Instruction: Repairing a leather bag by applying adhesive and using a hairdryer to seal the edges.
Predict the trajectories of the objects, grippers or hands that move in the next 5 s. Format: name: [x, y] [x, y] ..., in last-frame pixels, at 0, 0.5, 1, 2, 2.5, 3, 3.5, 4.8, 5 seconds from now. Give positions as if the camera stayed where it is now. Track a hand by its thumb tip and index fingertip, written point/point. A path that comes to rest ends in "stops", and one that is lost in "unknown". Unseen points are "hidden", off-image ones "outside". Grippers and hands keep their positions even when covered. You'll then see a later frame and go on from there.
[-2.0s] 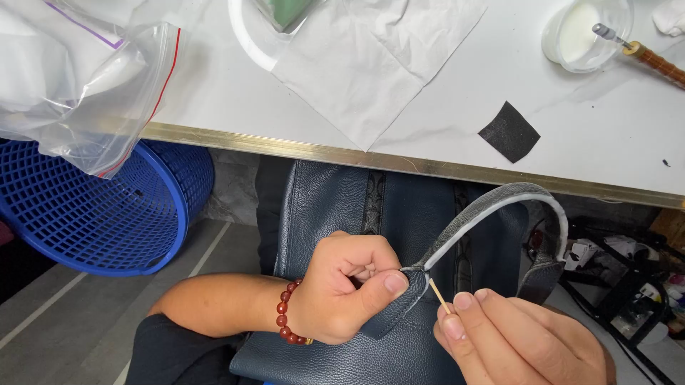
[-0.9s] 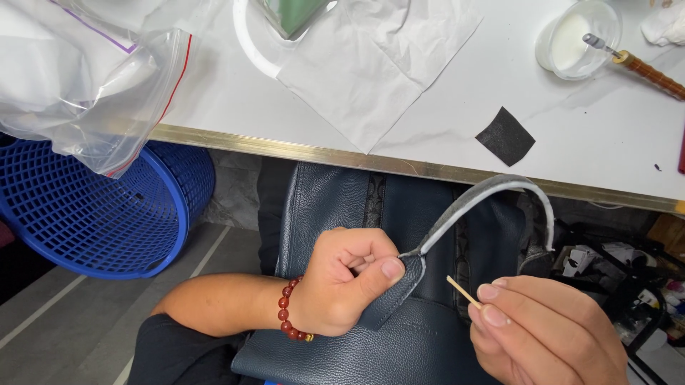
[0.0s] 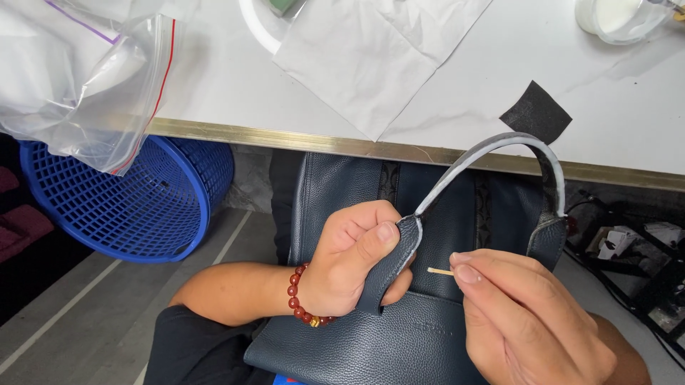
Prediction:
dark blue leather bag: [407, 244] [407, 245] [407, 244] [407, 246] [406, 246] [406, 247] [405, 246] [399, 231] [402, 227]
thin wooden applicator stick: [441, 272] [428, 266] [425, 269] [425, 268] [424, 266] [423, 269] [423, 268] [433, 263] [433, 250]
left hand: [388, 227]/[394, 253] [387, 226]/[398, 252] [387, 225]/[399, 252] [387, 226]/[397, 253] [387, 229]/[396, 254] [387, 228]/[396, 253] [386, 227]/[395, 254] [382, 209]/[392, 242] [390, 200]/[397, 238]
right hand: [457, 267]/[467, 262] [440, 256]/[457, 252] [441, 265]/[451, 256] [438, 271]/[449, 266] [436, 269]/[447, 265] [433, 276]/[445, 268] [434, 275]/[446, 269] [449, 285]/[457, 264] [454, 270]/[459, 250]

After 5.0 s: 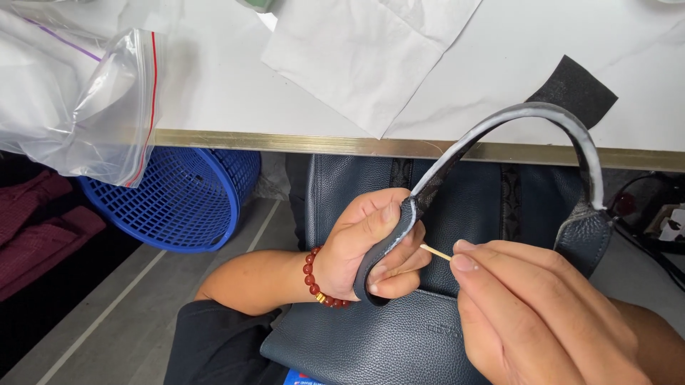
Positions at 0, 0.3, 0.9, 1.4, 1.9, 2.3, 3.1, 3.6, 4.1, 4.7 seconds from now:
thin wooden applicator stick: [437, 252] [433, 243] [436, 233] [436, 234] [439, 232] [439, 236] [430, 241] [429, 239] [427, 246] [427, 250]
right hand: [462, 273]/[464, 254] [456, 256]/[461, 242] [460, 241]/[461, 234] [456, 252]/[459, 239] [461, 248]/[463, 233] [461, 252]/[462, 239] [452, 258]/[451, 242] [451, 258]/[451, 241] [450, 268]/[447, 249] [450, 269]/[447, 250]

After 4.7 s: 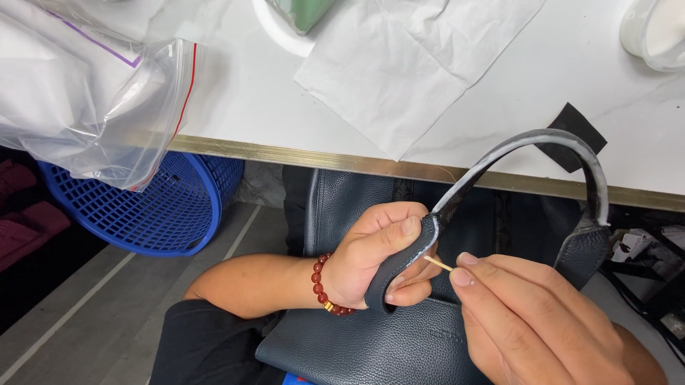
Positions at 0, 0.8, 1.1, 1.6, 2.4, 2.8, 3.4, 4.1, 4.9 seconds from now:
dark blue leather bag: [423, 241] [419, 241] [417, 243] [462, 274] [459, 276] [457, 277] [439, 270] [422, 253] [427, 253]
thin wooden applicator stick: [439, 264] [429, 268] [530, 278] outside [670, 58] [682, 67] [552, 366] [450, 283] [454, 283]
left hand: [411, 215]/[407, 249] [408, 217]/[404, 248] [402, 215]/[397, 249] [405, 209]/[404, 243] [402, 214]/[403, 244] [402, 214]/[404, 244] [404, 218]/[401, 250] [407, 231]/[412, 258] [410, 232]/[415, 259]
right hand: [459, 283]/[461, 266] [447, 288]/[450, 269] [532, 289]/[563, 288] outside outside outside [601, 351]/[630, 341] [470, 309]/[482, 299] [471, 319]/[482, 308]

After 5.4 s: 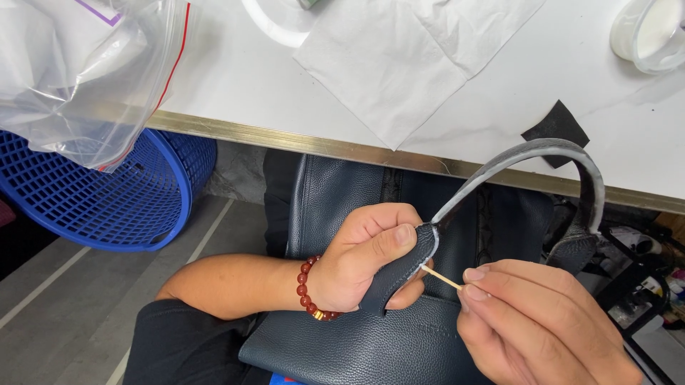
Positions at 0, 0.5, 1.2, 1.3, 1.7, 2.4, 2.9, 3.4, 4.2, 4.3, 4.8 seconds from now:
thin wooden applicator stick: [442, 278] [441, 284] [439, 283] [441, 284] [441, 282] [436, 286] [429, 289] [431, 290] [438, 292] [434, 288] [430, 289]
right hand: [461, 299]/[474, 288] [458, 299]/[472, 290] [455, 301]/[470, 290] [457, 300]/[472, 290] [457, 299]/[472, 289] [454, 300]/[472, 289] [450, 310]/[466, 292] [452, 307]/[464, 289] [456, 300]/[471, 288] [453, 301]/[469, 288] [449, 316]/[461, 302]

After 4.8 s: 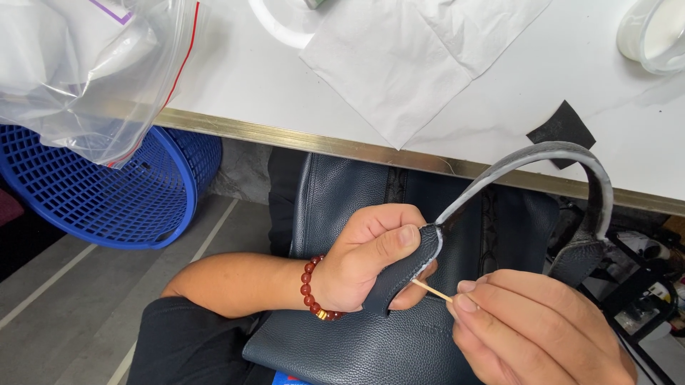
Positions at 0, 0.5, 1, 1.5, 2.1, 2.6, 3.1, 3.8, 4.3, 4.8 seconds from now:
thin wooden applicator stick: [433, 291] [440, 287] [443, 284] [448, 283] [440, 289] stops
right hand: [453, 318]/[466, 304] [456, 312]/[471, 302] [456, 310]/[474, 299] [463, 301]/[480, 290] [458, 310]/[479, 300] [455, 315]/[473, 302] [457, 313]/[473, 297] [462, 301]/[476, 291] [463, 295]/[477, 284] [462, 301]/[475, 286]

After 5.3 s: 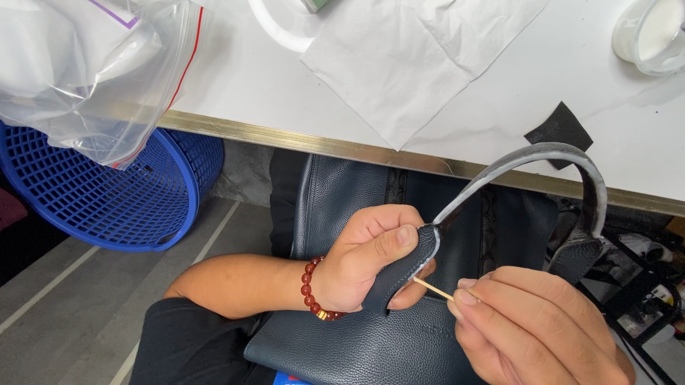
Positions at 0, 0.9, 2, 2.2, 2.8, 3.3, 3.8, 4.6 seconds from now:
dark blue leather bag: [423, 249] [424, 249] [422, 249] [421, 249] [425, 269] [423, 284] [422, 285] [419, 279]
thin wooden applicator stick: [433, 289] [437, 285] [435, 286] [431, 288] [459, 309] [448, 324] [435, 326] [439, 325]
left hand: [405, 228]/[411, 257] [407, 226]/[413, 255] [406, 227]/[412, 255] [405, 227]/[410, 257] [407, 261]/[400, 278] [405, 280]/[400, 287] [404, 281]/[398, 287] [401, 273]/[397, 280]
right hand: [451, 312]/[469, 297] [451, 310]/[465, 303] [448, 314]/[463, 304] [449, 313]/[462, 302] [469, 313]/[491, 312] [458, 329]/[481, 329] [444, 333]/[466, 333] [445, 335]/[468, 333]

